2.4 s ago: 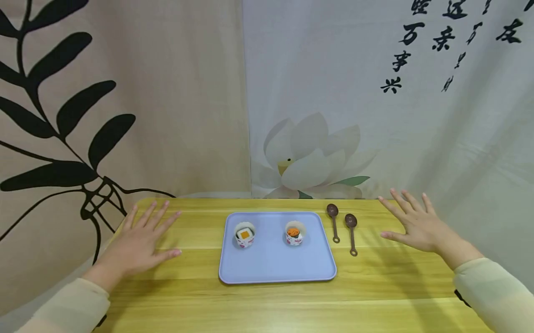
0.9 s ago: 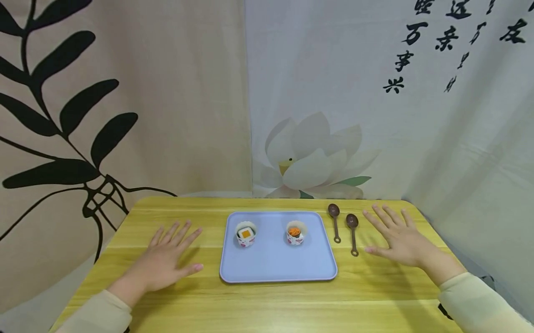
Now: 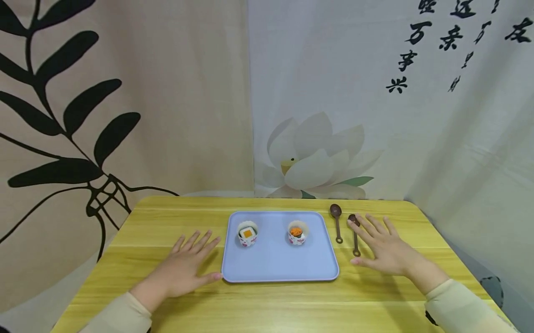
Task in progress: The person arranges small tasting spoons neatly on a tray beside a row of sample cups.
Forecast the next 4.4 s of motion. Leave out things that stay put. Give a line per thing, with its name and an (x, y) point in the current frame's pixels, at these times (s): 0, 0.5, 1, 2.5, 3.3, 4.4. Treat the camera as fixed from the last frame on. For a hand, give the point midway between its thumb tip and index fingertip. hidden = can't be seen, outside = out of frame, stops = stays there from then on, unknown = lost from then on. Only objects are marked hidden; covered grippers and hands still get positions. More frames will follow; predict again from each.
left hand: (216, 254) (223, 254) (226, 258) (228, 264) (227, 263) unknown
right hand: (344, 240) (338, 243) (332, 247) (321, 258) unknown

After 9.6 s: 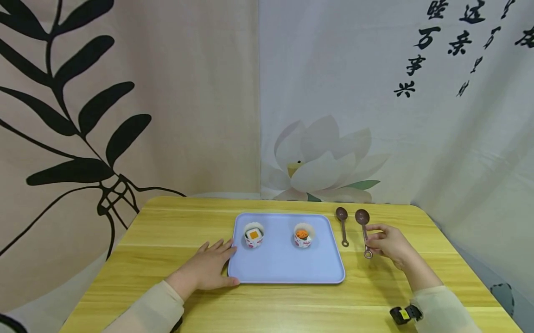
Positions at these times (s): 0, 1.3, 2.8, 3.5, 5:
small dark brown spoon: (365, 231) (341, 231) (310, 241) (297, 244) (281, 246)
right hand: (361, 235) (336, 235) (306, 244) (293, 248) (276, 249)

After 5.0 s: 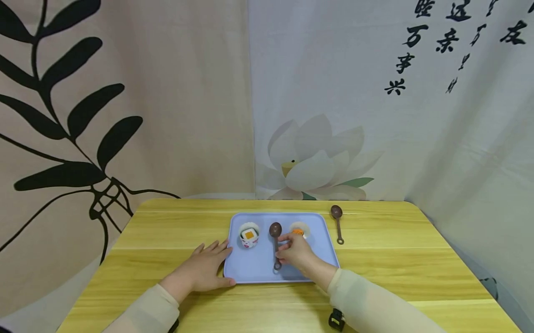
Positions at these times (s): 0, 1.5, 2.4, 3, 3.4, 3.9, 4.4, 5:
right hand: (271, 249) (268, 250) (269, 250) (270, 250) (270, 250) (274, 249) (283, 246) (298, 238)

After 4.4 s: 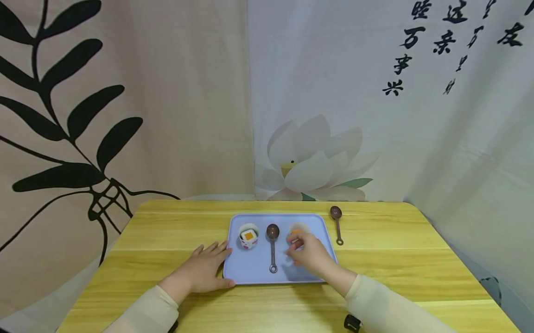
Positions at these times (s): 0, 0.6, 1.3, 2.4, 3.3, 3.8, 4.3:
right hand: (282, 247) (297, 238) (317, 227) (333, 215) (333, 223) stops

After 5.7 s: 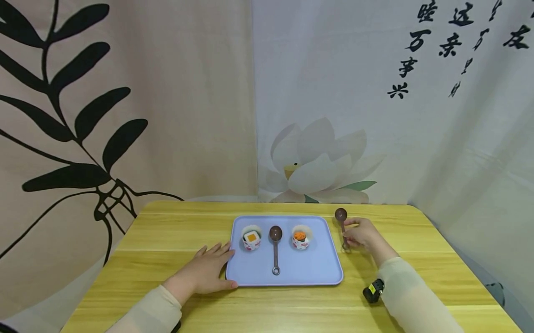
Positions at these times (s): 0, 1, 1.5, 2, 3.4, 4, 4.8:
small dark brown spoon: (343, 228) (341, 229) (335, 237) (328, 243) (322, 248) stops
right hand: (338, 229) (336, 231) (331, 239) (324, 245) (318, 251) (319, 250) (323, 249)

